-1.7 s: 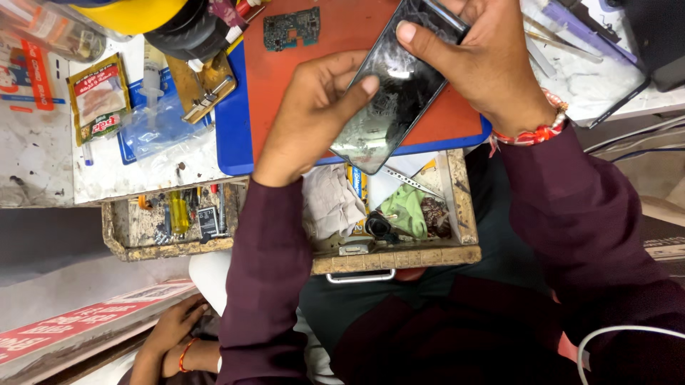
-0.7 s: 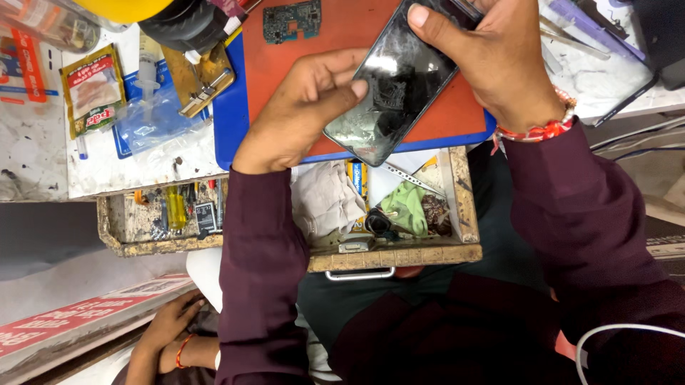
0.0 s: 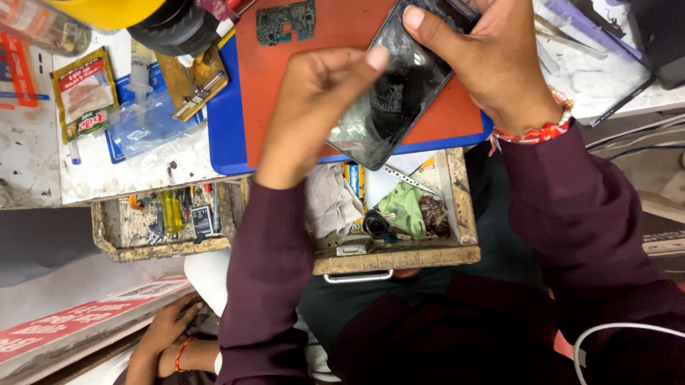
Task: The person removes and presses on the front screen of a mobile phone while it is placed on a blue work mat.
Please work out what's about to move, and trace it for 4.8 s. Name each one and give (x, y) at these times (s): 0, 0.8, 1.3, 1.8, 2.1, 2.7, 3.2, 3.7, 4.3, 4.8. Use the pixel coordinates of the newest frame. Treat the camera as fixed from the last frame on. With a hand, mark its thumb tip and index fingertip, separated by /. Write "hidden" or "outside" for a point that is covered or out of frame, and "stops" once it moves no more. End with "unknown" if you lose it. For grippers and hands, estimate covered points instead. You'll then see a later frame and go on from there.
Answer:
left hand: (381, 73)/(392, 69) (368, 95)/(391, 55) (374, 94)/(395, 58) (374, 90)/(395, 62) (384, 72)/(396, 71) (383, 75)/(396, 67) (379, 80)/(394, 64) (349, 94)/(364, 50) (341, 97)/(356, 74) (330, 85)/(342, 54)
right hand: (412, 18)/(418, 8) (416, 20)/(426, 19) (420, 19)/outside (416, 20)/(430, 24) (417, 11)/(429, 4) (416, 11)/(429, 8) (419, 10)/(430, 2) (428, 6)/outside (422, 13)/(429, 4) (422, 14)/(429, 6)

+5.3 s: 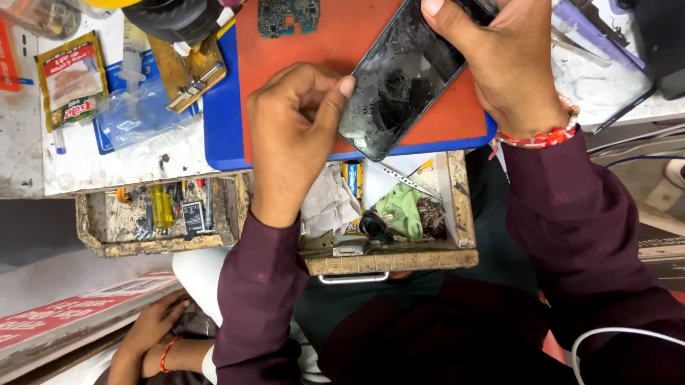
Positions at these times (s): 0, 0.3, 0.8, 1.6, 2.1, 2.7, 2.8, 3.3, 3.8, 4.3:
left hand: (352, 87)/(341, 92) (315, 61)/(297, 97) (382, 49)/(389, 34) (398, 41)/(394, 49) (402, 31)/(403, 30) (410, 23)/(415, 32) (412, 26)/(419, 29) (407, 37)/(421, 25) (389, 65)/(415, 13) (363, 36)/(385, 2)
right hand: (429, 2)/outside (428, 2)/outside outside (427, 2)/(438, 3) (422, 5)/(429, 1) (421, 4)/outside (420, 5)/outside (422, 3)/(432, 10) outside (429, 0)/outside

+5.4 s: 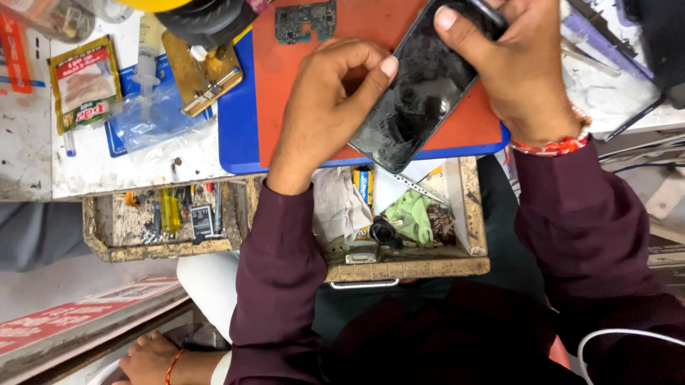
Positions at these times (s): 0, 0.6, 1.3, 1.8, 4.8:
black smartphone with teal edge: (424, 81) (440, 63) (432, 72) (434, 70) (446, 67)
left hand: (393, 67)/(380, 75) (362, 59)/(361, 34) (340, 43)/(334, 45) (345, 41)/(369, 36) (397, 91)/(413, 45)
right hand: (443, 18)/(461, 5) (478, 3)/outside (463, 8)/outside (463, 3)/outside unknown

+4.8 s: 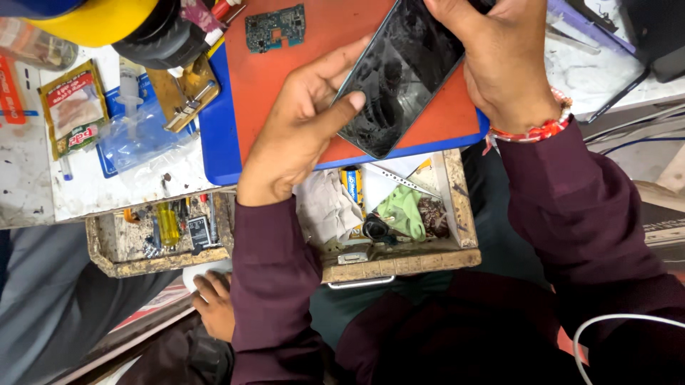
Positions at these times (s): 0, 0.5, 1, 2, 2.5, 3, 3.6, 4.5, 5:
black smartphone with teal edge: (411, 66) (411, 67) (412, 68) (405, 78) (400, 83) (400, 87) (383, 91) (389, 83) (392, 59)
left hand: (364, 94)/(377, 46) (369, 97)/(377, 42) (372, 97)/(380, 38) (374, 80)/(384, 48) (382, 91)/(384, 48) (376, 85)/(380, 49) (357, 100)/(363, 47) (369, 92)/(369, 38) (342, 104)/(351, 8)

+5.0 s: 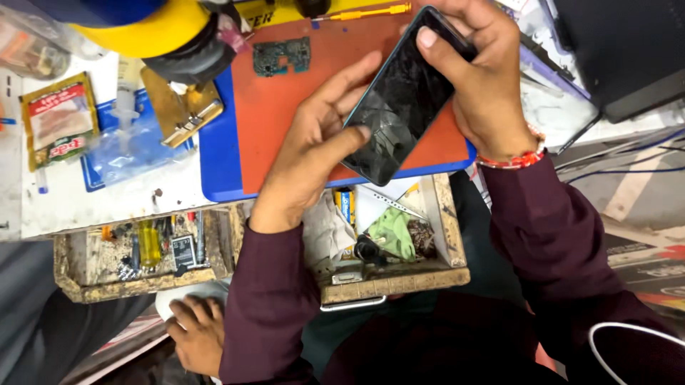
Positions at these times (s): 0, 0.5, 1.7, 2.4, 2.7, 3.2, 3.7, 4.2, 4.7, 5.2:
black smartphone with teal edge: (408, 96) (391, 75) (379, 130) (378, 132) (378, 136) (376, 134) (377, 133) (375, 131) (375, 128) (370, 131)
left hand: (366, 133)/(375, 54) (304, 87)/(330, 54) (353, 93)/(410, 88) (350, 92)/(409, 95) (352, 94)/(405, 86) (351, 90)/(406, 90) (347, 92)/(399, 89) (346, 95)/(385, 83) (340, 97)/(370, 81) (339, 99)/(368, 80)
right hand: (422, 35)/(424, 9) (455, 62)/(469, 60) (388, 93)/(410, 94) (397, 82)/(403, 99) (395, 95)/(382, 87) (401, 95)/(382, 80) (403, 87)/(382, 77) (392, 88)/(372, 69) (387, 82)/(372, 46) (378, 96)/(364, 47)

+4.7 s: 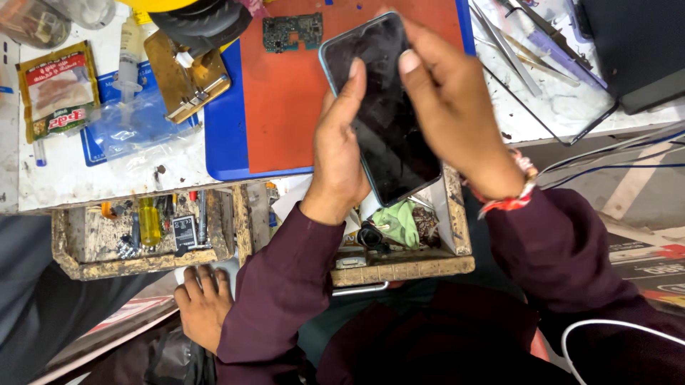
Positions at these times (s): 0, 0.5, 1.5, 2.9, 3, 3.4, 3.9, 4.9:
black smartphone with teal edge: (383, 109) (379, 112) stops
left hand: (349, 72)/(381, 57) (348, 74)/(380, 56) (347, 78)/(371, 59) (349, 81)/(376, 62) (347, 82)/(372, 58) (346, 88)/(366, 63) (343, 83)/(371, 63) (345, 80)/(374, 59)
right hand: (403, 58)/(388, 17) (395, 72)/(384, 16) (393, 68)/(390, 26) (397, 83)/(387, 26) (389, 79)/(385, 26) (394, 79)/(389, 26) (387, 103)/(383, 26) (391, 88)/(390, 24)

